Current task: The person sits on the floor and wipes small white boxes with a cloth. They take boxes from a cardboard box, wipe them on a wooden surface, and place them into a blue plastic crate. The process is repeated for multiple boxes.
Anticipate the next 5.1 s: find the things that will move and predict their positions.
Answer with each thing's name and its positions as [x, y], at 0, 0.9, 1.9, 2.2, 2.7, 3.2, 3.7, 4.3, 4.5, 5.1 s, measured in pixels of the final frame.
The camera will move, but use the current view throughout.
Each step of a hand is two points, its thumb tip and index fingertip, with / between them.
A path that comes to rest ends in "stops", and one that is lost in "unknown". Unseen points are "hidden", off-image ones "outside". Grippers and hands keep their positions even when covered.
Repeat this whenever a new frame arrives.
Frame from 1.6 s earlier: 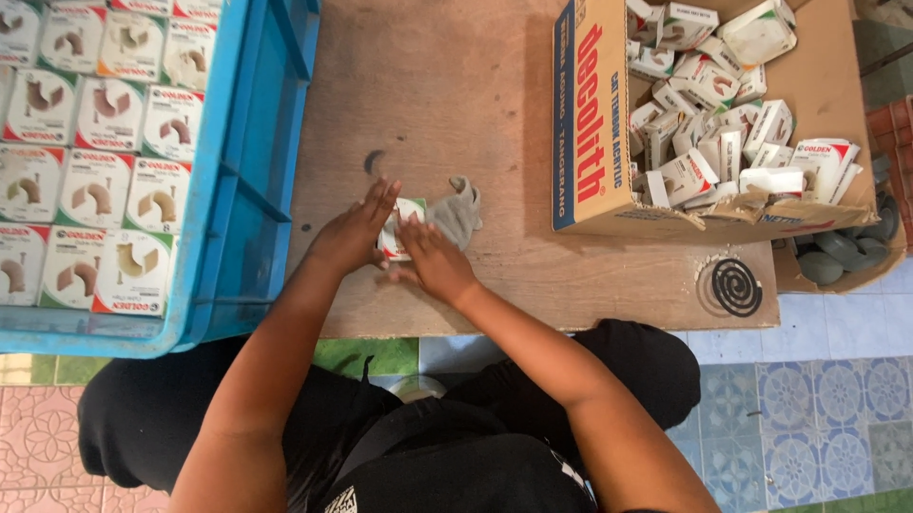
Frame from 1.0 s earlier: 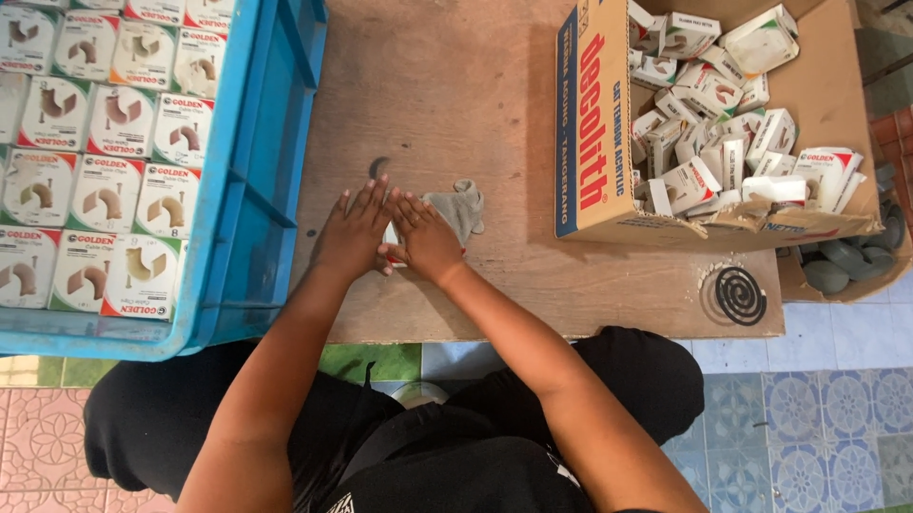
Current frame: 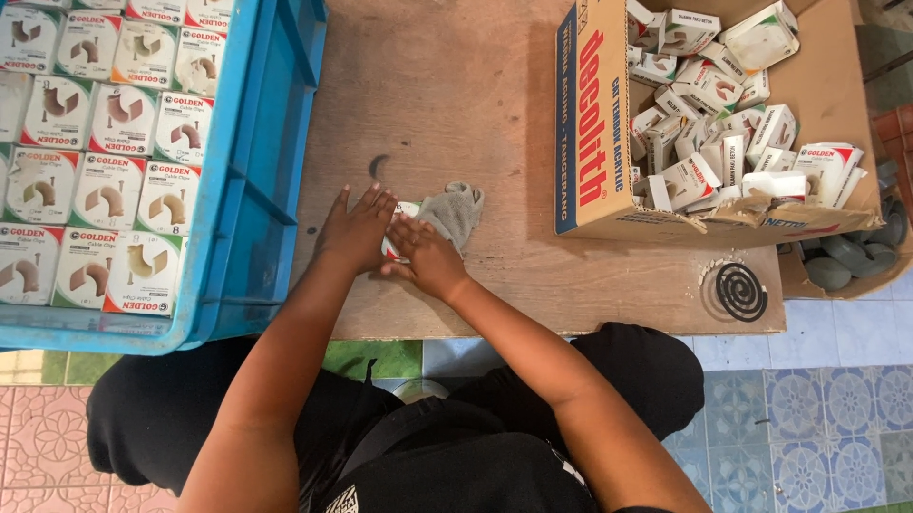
small white Golden cable clip box: [398, 232] [394, 234] [400, 238] [403, 232] [407, 234] [397, 237] [409, 235] [410, 237] [411, 236] [427, 218]
grey cloth glove: [452, 214] [449, 206] [458, 209] [450, 215] [451, 207] [450, 202] [463, 194] [453, 205] stops
left hand: [394, 266]/[394, 200] [388, 263]/[388, 182] [397, 267]/[396, 198] [394, 262]/[396, 201] [394, 267]/[395, 199] [390, 264]/[391, 185] [396, 267]/[398, 199] [395, 273]/[400, 209] [395, 271]/[400, 212] [400, 265]/[399, 188]
right hand: [382, 272]/[386, 231] [376, 255]/[384, 214] [393, 251]/[401, 212] [400, 285]/[396, 254] [417, 276]/[411, 255] [381, 258]/[386, 213] [414, 219]/[421, 191] [418, 279]/[413, 211] [418, 273]/[413, 214] [442, 265]/[433, 198]

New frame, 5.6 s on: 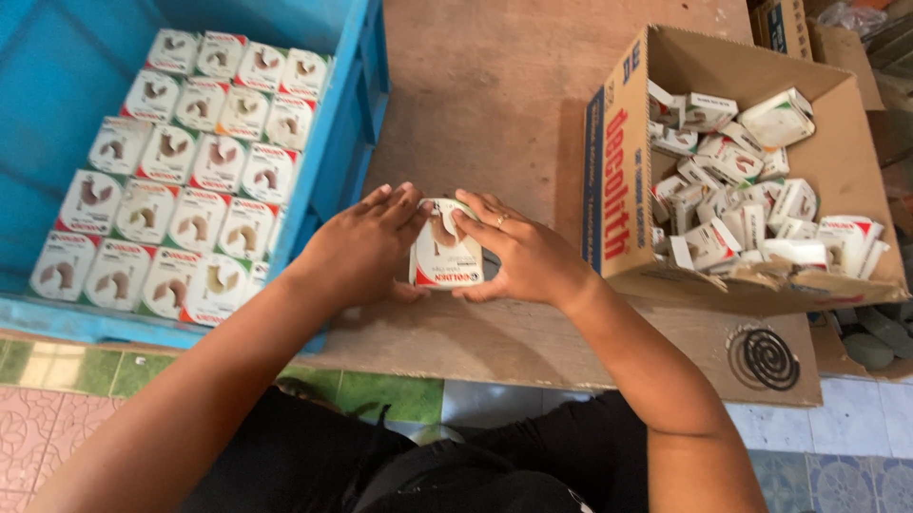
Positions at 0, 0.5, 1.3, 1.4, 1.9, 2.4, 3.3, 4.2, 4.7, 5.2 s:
small white Golden cable clip box: [448, 245] [334, 166] [146, 139] [155, 166] [177, 238] [174, 271] [177, 276] [159, 251] hidden hidden
left hand: [420, 298]/[422, 212] [308, 234]/[302, 124] [138, 194]/[133, 113] [147, 218]/[140, 140] [149, 276]/[172, 213] [163, 271]/[178, 248] [157, 303]/[175, 283] [146, 274]/[147, 247] [117, 255]/[125, 202] [195, 255]/[185, 173]
right hand: [463, 301]/[457, 219] [350, 230]/[337, 130] [159, 185]/[138, 107] [167, 208]/[146, 135] [177, 270]/[164, 204] [167, 302]/[178, 232] [179, 299]/[182, 264] [179, 287]/[188, 230] [176, 274]/[176, 205] [209, 254]/[180, 171]

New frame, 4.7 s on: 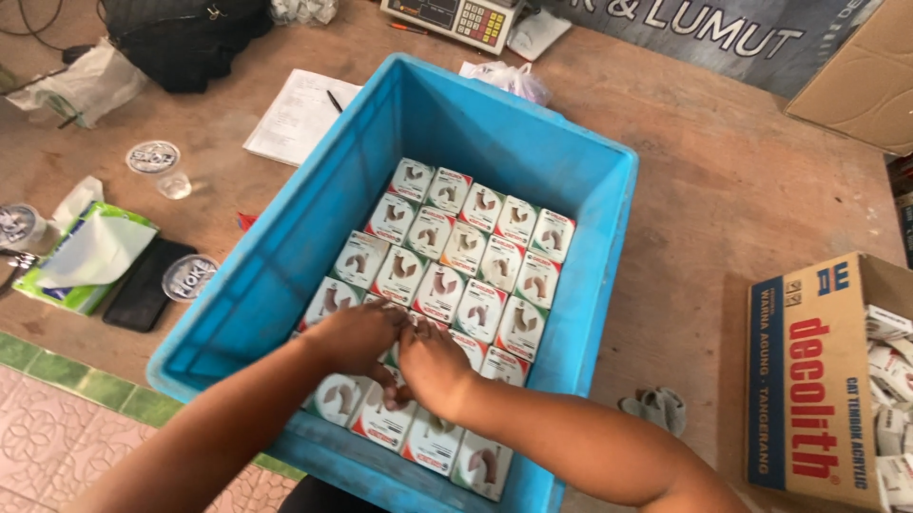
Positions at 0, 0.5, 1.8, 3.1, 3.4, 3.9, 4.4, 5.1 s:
left hand: [393, 400]/[390, 338] [434, 397]/[443, 319] [672, 504]/[676, 438] outside outside outside outside outside
right hand: [399, 402]/[413, 336] [445, 399]/[448, 322] outside/[684, 443] outside outside outside outside outside

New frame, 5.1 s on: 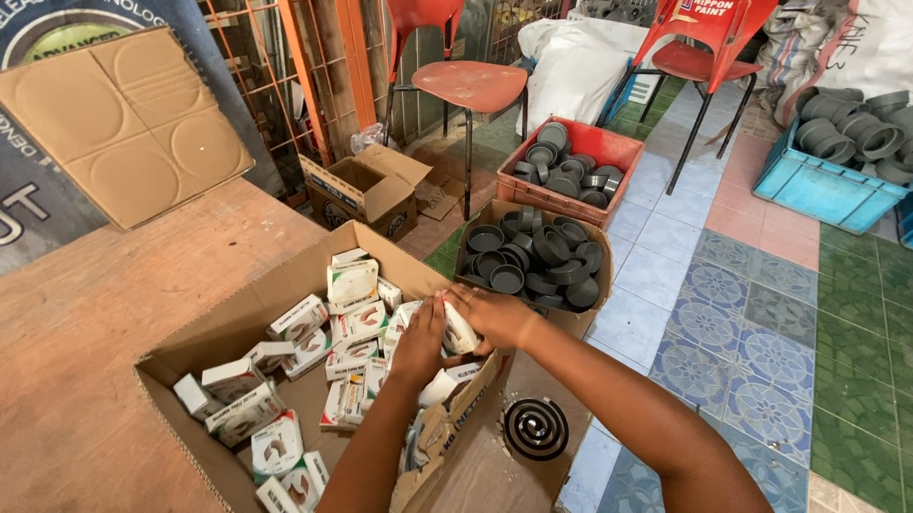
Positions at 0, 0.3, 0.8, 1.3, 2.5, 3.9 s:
small white Golden cable clip box: [456, 326] [440, 326] [319, 421] outside outside outside
left hand: [461, 367]/[436, 299] [437, 370]/[430, 299] [326, 480]/[310, 379] outside outside outside
right hand: [480, 357]/[449, 295] [458, 362]/[440, 287] [350, 485]/[320, 373] outside outside outside

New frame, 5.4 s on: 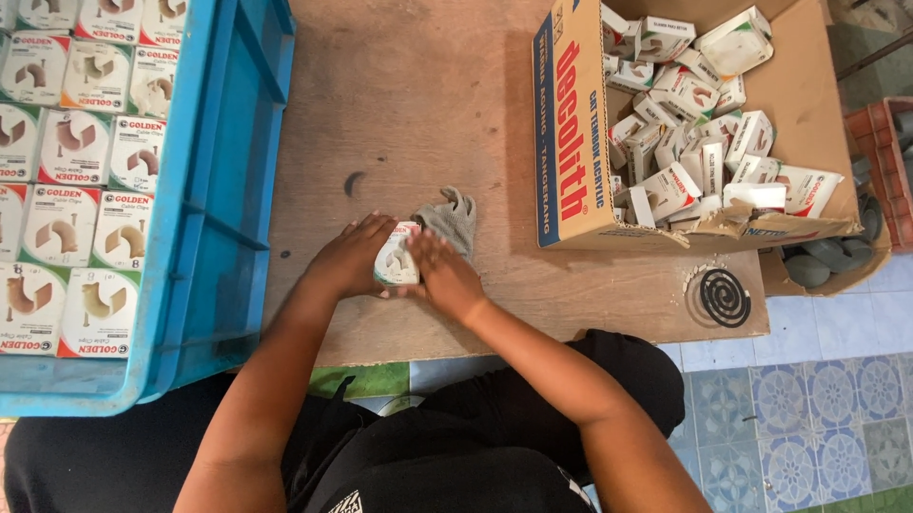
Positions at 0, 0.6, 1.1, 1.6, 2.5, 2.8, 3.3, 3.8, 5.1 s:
left hand: [388, 298]/[395, 226] [383, 296]/[393, 219] [382, 293]/[391, 223] [379, 290]/[392, 221] [383, 291]/[384, 222] [380, 288]/[377, 212] [379, 292]/[378, 213] [378, 291]/[381, 217] [381, 288]/[385, 224]
right hand: [394, 295]/[406, 240] [386, 306]/[398, 243] [385, 325]/[391, 260] [410, 325]/[397, 273] [380, 321]/[378, 267] [366, 298]/[380, 239] [365, 297]/[374, 240] [367, 282]/[381, 226] [376, 322]/[374, 264]

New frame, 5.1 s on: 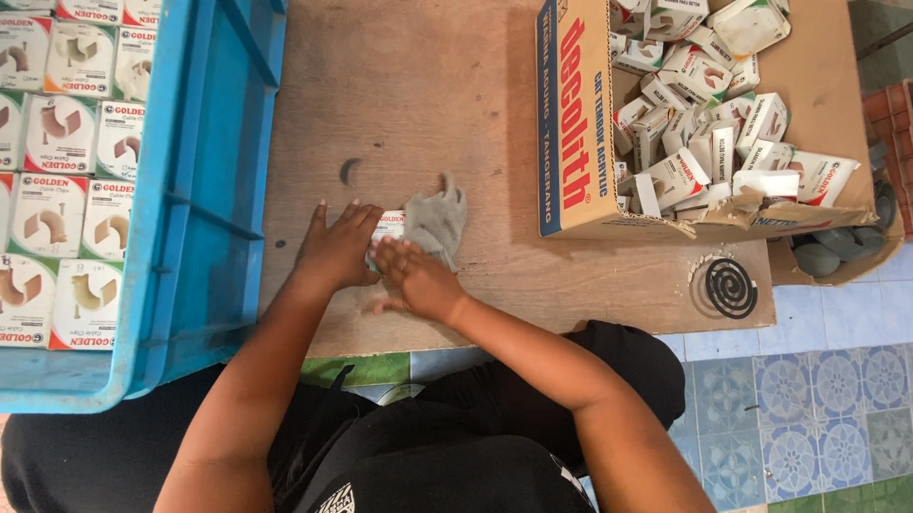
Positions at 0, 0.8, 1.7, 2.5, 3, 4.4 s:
small white Golden cable clip box: [388, 239] [388, 240] [394, 244] [394, 241] [394, 242] [391, 216]
grey cloth glove: [435, 221] [433, 221] [442, 202] [441, 208] [442, 203] [452, 204]
left hand: [378, 278]/[381, 213] [382, 291]/[382, 209] [384, 278]/[380, 208] [380, 286]/[381, 207] [385, 281]/[383, 208] [382, 234]/[377, 206]
right hand: [373, 313]/[371, 254] [395, 322]/[377, 273] [393, 271]/[395, 217] [405, 305]/[394, 258] [397, 281]/[397, 233] [399, 233]/[394, 214]

